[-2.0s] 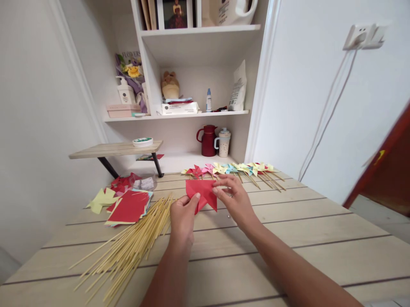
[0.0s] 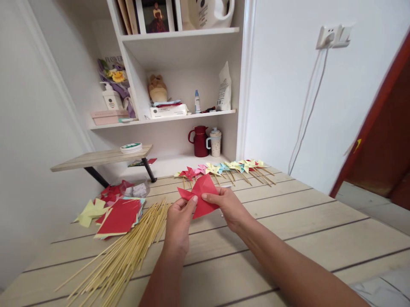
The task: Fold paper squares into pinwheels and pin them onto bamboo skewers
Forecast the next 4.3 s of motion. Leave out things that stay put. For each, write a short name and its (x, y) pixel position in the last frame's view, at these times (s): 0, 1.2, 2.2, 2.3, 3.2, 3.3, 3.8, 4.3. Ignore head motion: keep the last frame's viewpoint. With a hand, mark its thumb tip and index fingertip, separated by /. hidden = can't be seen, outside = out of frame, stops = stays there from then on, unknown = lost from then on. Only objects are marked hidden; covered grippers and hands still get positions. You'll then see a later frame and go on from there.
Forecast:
red paper pinwheel: (201, 195) (200, 199) (201, 199) (201, 199) (184, 198) (184, 199) (191, 201) (192, 200)
left hand: (200, 196)/(199, 195) (198, 198)/(198, 201) (200, 199)/(199, 197) (200, 198)/(200, 197) (181, 197)/(180, 199) (181, 197)/(182, 199) (190, 197)/(189, 197) (194, 198)/(194, 197)
right hand: (201, 195)/(201, 196) (200, 196)/(200, 196) (201, 196)/(201, 197) (201, 196)/(201, 196) (201, 197)/(199, 197) (201, 196)/(198, 195) (201, 203)/(197, 200) (197, 207)/(199, 208)

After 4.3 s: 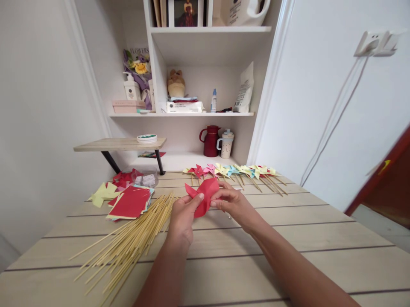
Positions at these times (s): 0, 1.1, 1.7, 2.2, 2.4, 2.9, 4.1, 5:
red paper pinwheel: (204, 195) (206, 196) (206, 196) (207, 197) (207, 197) (208, 198) (212, 201) (218, 191)
left hand: (206, 194)/(205, 193) (204, 193)/(203, 195) (208, 193)/(207, 193) (209, 193)/(207, 194) (210, 193)/(208, 194) (211, 194)/(209, 198) (210, 200)/(213, 201) (214, 193)/(206, 187)
right hand: (210, 202)/(211, 204) (215, 204)/(212, 198) (210, 203)/(214, 205) (210, 203)/(215, 205) (211, 202)/(216, 205) (212, 200)/(218, 204) (211, 202)/(210, 201) (217, 191)/(217, 192)

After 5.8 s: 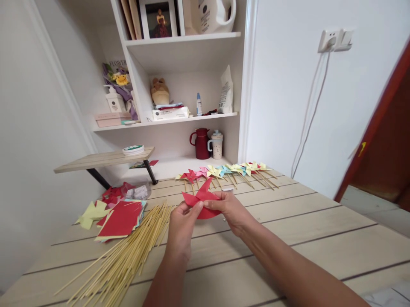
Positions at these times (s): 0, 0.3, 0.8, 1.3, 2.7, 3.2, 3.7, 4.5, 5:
red paper pinwheel: (202, 201) (202, 203) (191, 203) (196, 207) (199, 206) (203, 208) (202, 206) (192, 205) (196, 204)
left hand: (204, 202)/(202, 198) (202, 202)/(201, 199) (190, 202)/(190, 201) (196, 203)/(196, 207) (198, 203)/(199, 202) (203, 206)/(204, 207) (204, 204)/(203, 204) (193, 200)/(194, 201) (200, 202)/(201, 202)
right hand: (202, 203)/(203, 203) (200, 205)/(204, 205) (210, 187)/(205, 188) (203, 205)/(201, 202) (209, 192)/(205, 182) (203, 206)/(211, 207) (204, 202)/(208, 200) (204, 214)/(203, 212) (201, 209)/(206, 211)

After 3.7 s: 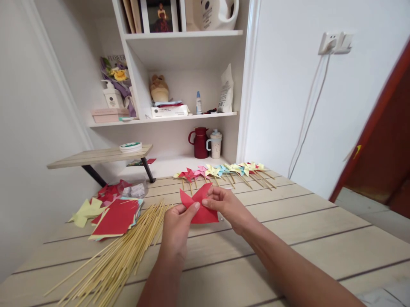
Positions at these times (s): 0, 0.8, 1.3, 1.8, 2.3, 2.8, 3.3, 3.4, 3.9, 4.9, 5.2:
red paper pinwheel: (201, 205) (190, 204) (194, 203) (195, 203) (196, 203) (191, 198) (195, 199) (195, 200) (191, 195) (201, 199) (202, 204)
left hand: (202, 203)/(201, 203) (192, 199)/(192, 200) (199, 201)/(199, 201) (199, 202)/(198, 202) (201, 203)/(200, 204) (194, 197)/(193, 197) (198, 199)/(197, 200) (199, 200)/(197, 201) (191, 196)/(191, 197) (183, 191)/(175, 185) (201, 204)/(195, 199)
right hand: (202, 201)/(206, 199) (202, 213)/(201, 210) (199, 208)/(204, 210) (200, 209)/(206, 211) (201, 208)/(208, 212) (205, 193)/(206, 178) (198, 201)/(205, 206) (199, 201)/(207, 208) (204, 190)/(205, 190) (205, 202)/(207, 204) (208, 208)/(210, 211)

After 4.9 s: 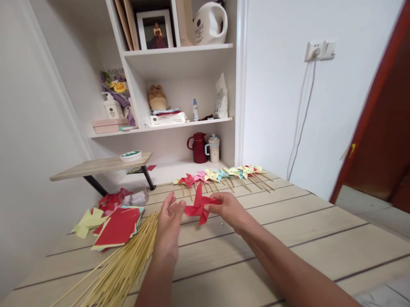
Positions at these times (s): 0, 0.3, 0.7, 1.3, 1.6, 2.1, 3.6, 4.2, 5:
left hand: (183, 198)/(175, 192) (201, 211)/(195, 205) (201, 209)/(197, 204) (202, 214)/(203, 213) (201, 210)/(200, 207) (197, 203)/(199, 204) (202, 209)/(200, 209) (204, 208)/(201, 199) (206, 211)/(203, 208)
right hand: (205, 208)/(207, 209) (208, 213)/(210, 216) (208, 213)/(212, 216) (204, 216)/(211, 218) (204, 211)/(206, 214) (204, 208)/(205, 212) (203, 210)/(207, 212) (208, 197)/(210, 200) (204, 206)/(208, 207)

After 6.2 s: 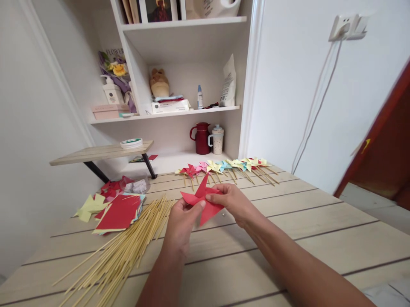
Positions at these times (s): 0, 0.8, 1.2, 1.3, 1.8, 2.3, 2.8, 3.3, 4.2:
red paper pinwheel: (204, 200) (196, 201) (186, 197) (186, 197) (195, 199) (197, 200) (198, 199) (194, 196) (197, 199)
left hand: (206, 201)/(203, 198) (197, 197)/(196, 198) (186, 194)/(188, 196) (186, 194)/(188, 196) (198, 197)/(199, 198) (202, 198)/(201, 199) (202, 197)/(201, 199) (198, 195)/(197, 196) (190, 190)/(197, 194)
right hand: (205, 198)/(209, 200) (205, 189)/(204, 194) (205, 196)/(204, 193) (204, 199)/(203, 196) (201, 201)/(206, 202) (203, 201)/(208, 205) (203, 200)/(208, 204) (201, 201)/(199, 189) (200, 199)/(204, 202)

